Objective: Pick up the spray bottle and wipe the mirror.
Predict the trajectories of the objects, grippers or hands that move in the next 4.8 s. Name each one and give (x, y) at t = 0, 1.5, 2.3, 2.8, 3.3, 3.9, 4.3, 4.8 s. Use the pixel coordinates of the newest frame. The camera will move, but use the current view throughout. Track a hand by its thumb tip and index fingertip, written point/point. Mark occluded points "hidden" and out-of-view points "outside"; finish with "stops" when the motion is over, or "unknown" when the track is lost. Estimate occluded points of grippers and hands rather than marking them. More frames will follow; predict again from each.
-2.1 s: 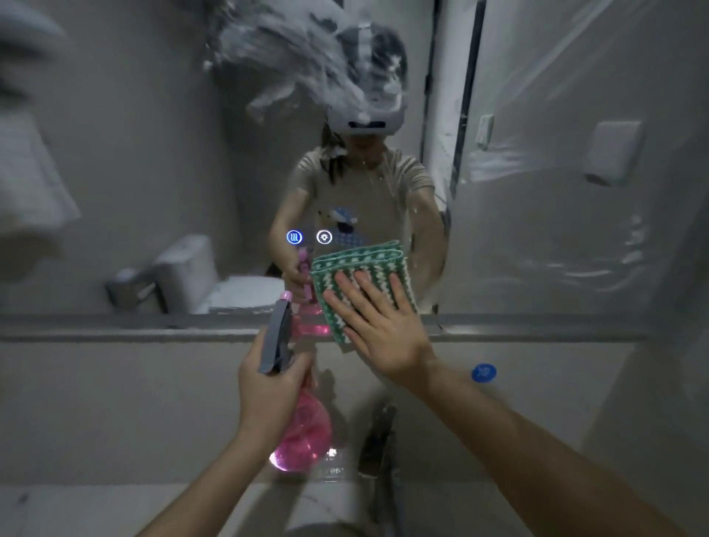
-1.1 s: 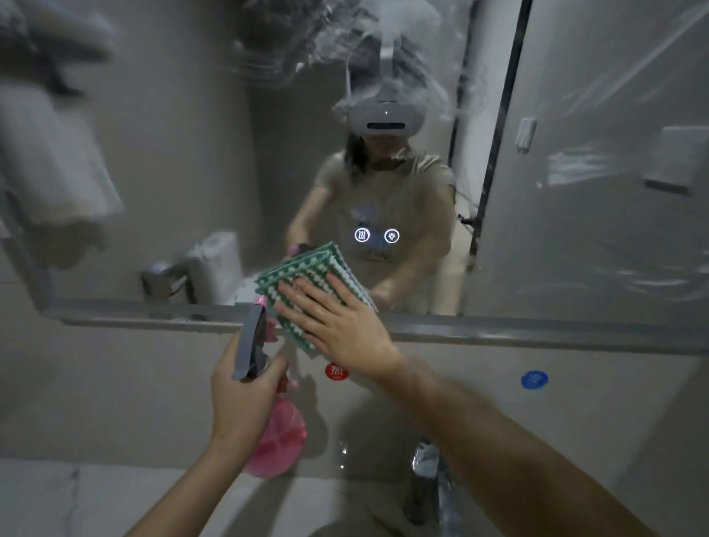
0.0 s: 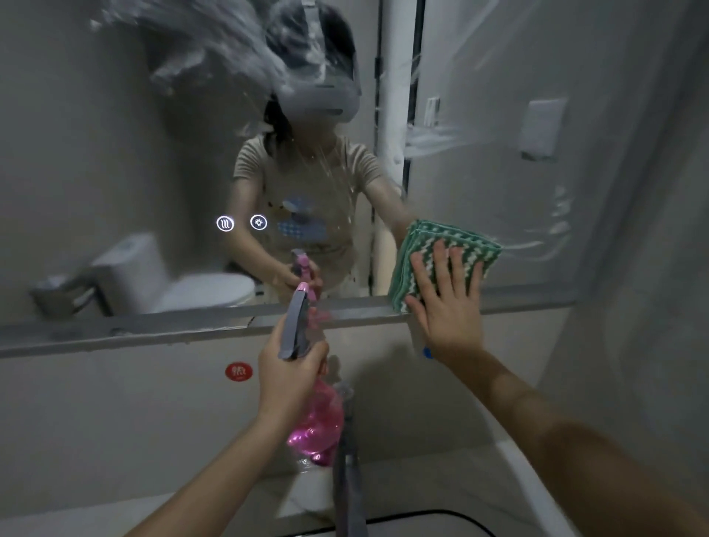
pink spray bottle: (315, 392) (382, 359) (409, 339) (474, 301) (496, 361) (498, 311) (474, 372) (363, 392)
green and white patterned cloth: (443, 269) (488, 262) (495, 137) (531, 134) (536, 272) (553, 185) (555, 245) (404, 276)
left hand: (320, 347)/(317, 339) (393, 315)/(392, 303) (421, 292)/(419, 278) (478, 248)/(475, 234) (490, 321)/(488, 311) (496, 264)/(503, 246) (469, 331)/(465, 323) (362, 345)/(350, 340)
right hand: (408, 288)/(420, 248) (449, 276)/(473, 237) (455, 164)/(467, 107) (493, 159)/(505, 105) (498, 288)/(523, 250) (515, 205)/(526, 158) (515, 258)/(544, 221) (379, 299)/(374, 263)

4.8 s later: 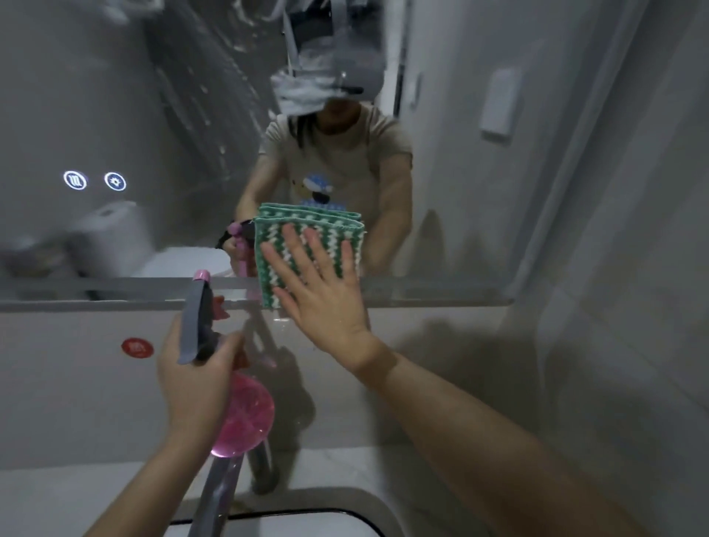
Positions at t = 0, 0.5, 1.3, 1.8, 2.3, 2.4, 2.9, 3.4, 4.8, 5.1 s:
pink spray bottle: (234, 381) (343, 364) (204, 387) (114, 356) (163, 252) (184, 255) (110, 312) (138, 327) (207, 302) (240, 270)
green and white patterned cloth: (309, 257) (473, 259) (262, 257) (220, 183) (351, 60) (396, 71) (265, 127) (264, 157) (313, 196) (430, 95)
left hand: (240, 329)/(231, 322) (346, 318)/(338, 305) (206, 335)/(196, 332) (118, 300)/(107, 264) (178, 184)/(166, 169) (197, 194)/(189, 168) (127, 248)/(104, 223) (157, 264)/(145, 239) (223, 242)/(212, 222) (257, 205)/(249, 177)
right hand: (278, 280)/(272, 239) (437, 272)/(448, 235) (240, 282)/(220, 243) (204, 217)/(164, 180) (328, 101)/(306, 28) (363, 108)/(351, 32) (236, 162)/(206, 105) (262, 195)/(224, 151) (314, 221)/(283, 187) (403, 120)/(403, 51)

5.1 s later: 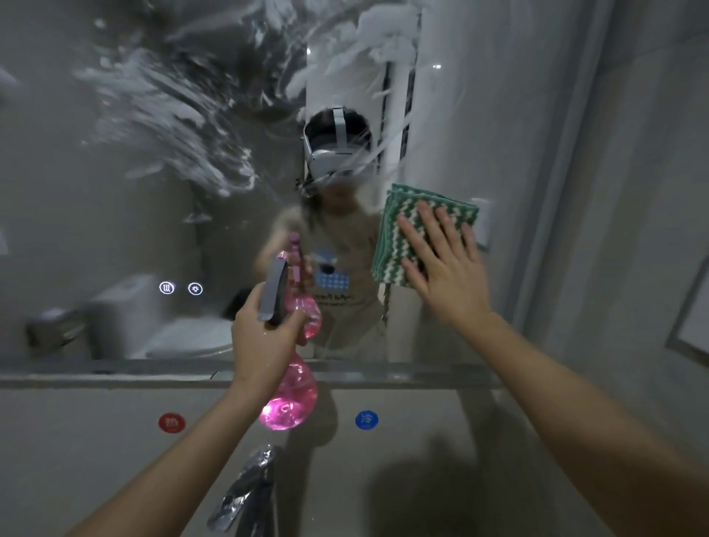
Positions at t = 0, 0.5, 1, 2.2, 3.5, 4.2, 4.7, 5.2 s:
pink spray bottle: (290, 363) (151, 377) (74, 411) outside (112, 457) outside outside outside
green and white patterned cloth: (424, 238) (292, 193) (167, 202) (177, 252) (291, 306) (84, 307) (116, 302) (169, 350)
left hand: (303, 314)/(303, 298) (157, 326)/(150, 307) (82, 360)/(71, 345) (1, 421)/outside (143, 406)/(114, 408) outside (12, 411)/outside (40, 449)/(34, 415)
right hand: (406, 252)/(405, 212) (259, 211)/(258, 166) (149, 223)/(128, 184) (150, 267)/(133, 229) (274, 321)/(263, 289) (68, 327)/(41, 292) (113, 322)/(88, 292) (154, 375)/(131, 339)

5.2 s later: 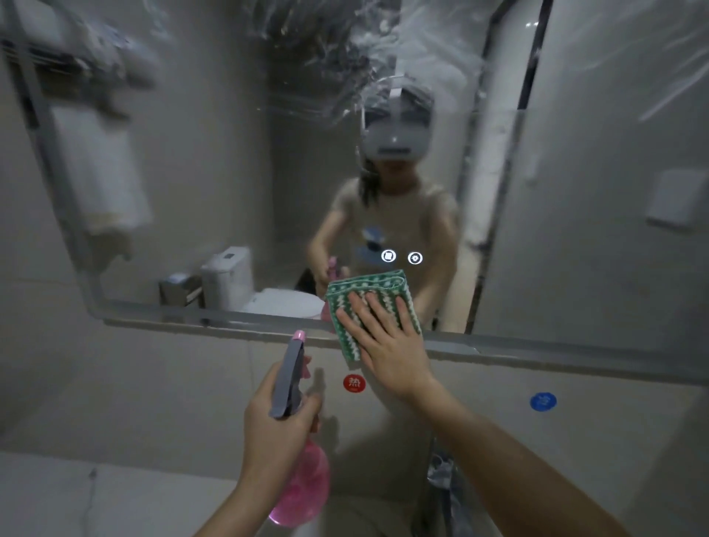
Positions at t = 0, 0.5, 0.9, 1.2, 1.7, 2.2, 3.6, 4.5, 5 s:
pink spray bottle: (304, 447) (213, 373) (256, 318) (327, 322) (220, 348) (174, 349) (259, 330) (548, 241) (458, 273)
green and white patterned cloth: (373, 317) (285, 223) (378, 115) (526, 144) (338, 124) (257, 187) (300, 158) outside (544, 165)
left hand: (313, 395)/(313, 364) (229, 320)/(215, 275) (276, 267)/(273, 233) (352, 258)/(345, 259) (240, 301)/(229, 292) (191, 303)/(179, 272) (270, 287)/(265, 275) (565, 192)/(574, 182) (467, 230)/(482, 226)
right hand: (358, 338)/(343, 303) (280, 242)/(257, 208) (368, 131)/(348, 85) (503, 157)/(508, 108) (307, 140)/(302, 93) (246, 207)/(225, 172) (283, 182)/(261, 145) (698, 148)/(702, 98) (514, 180)/(503, 137)

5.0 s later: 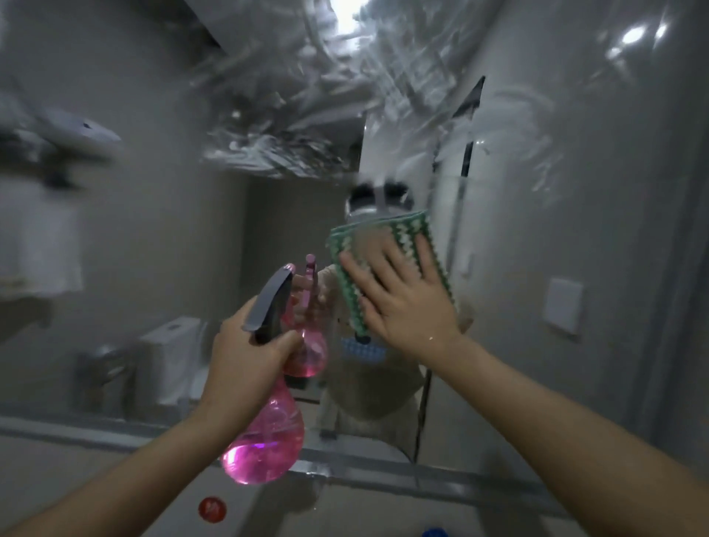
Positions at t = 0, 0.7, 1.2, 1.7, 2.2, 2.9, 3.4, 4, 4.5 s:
pink spray bottle: (271, 390) (357, 367) (413, 378) (293, 384) (339, 325) (386, 343) (302, 528) outside outside
green and white patterned cloth: (390, 275) (503, 256) (559, 270) (387, 234) (407, 213) (468, 189) (399, 356) (409, 458) (583, 499)
left hand: (297, 339)/(300, 338) (390, 313)/(374, 313) (431, 329)/(429, 333) (317, 329)/(301, 342) (369, 270)/(354, 273) (416, 288)/(423, 295) (331, 465)/(325, 444) (320, 521)/(328, 472) outside/(449, 519)
right hand: (363, 287)/(350, 246) (479, 267)/(467, 229) (526, 273)/(524, 231) (371, 256)/(347, 221) (399, 237)/(360, 212) (458, 222)/(428, 185) (386, 382)/(366, 346) (397, 480)/(378, 449) (556, 505)/(572, 467)

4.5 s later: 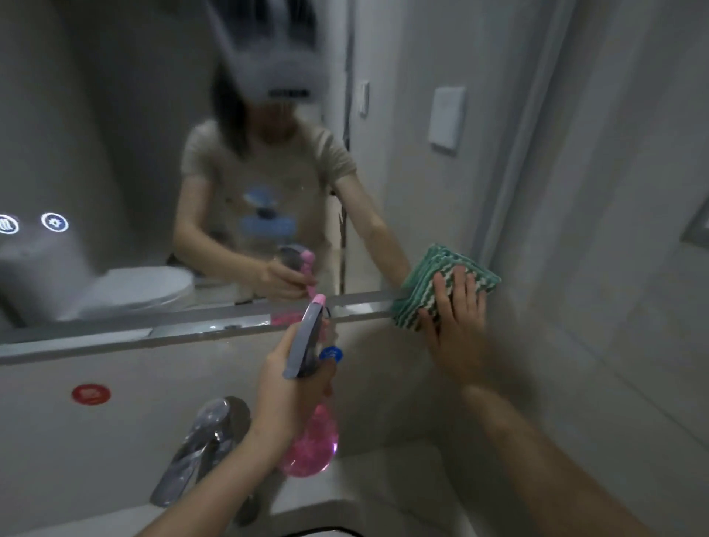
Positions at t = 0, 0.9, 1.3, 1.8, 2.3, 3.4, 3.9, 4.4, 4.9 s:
pink spray bottle: (312, 407) outside outside outside outside outside hidden hidden outside
green and white patterned cloth: (445, 291) (102, 313) outside outside outside outside outside outside outside
left hand: (324, 361)/(323, 335) outside outside outside outside outside unknown
right hand: (425, 301)/(439, 268) (65, 340)/(50, 288) outside outside outside outside unknown

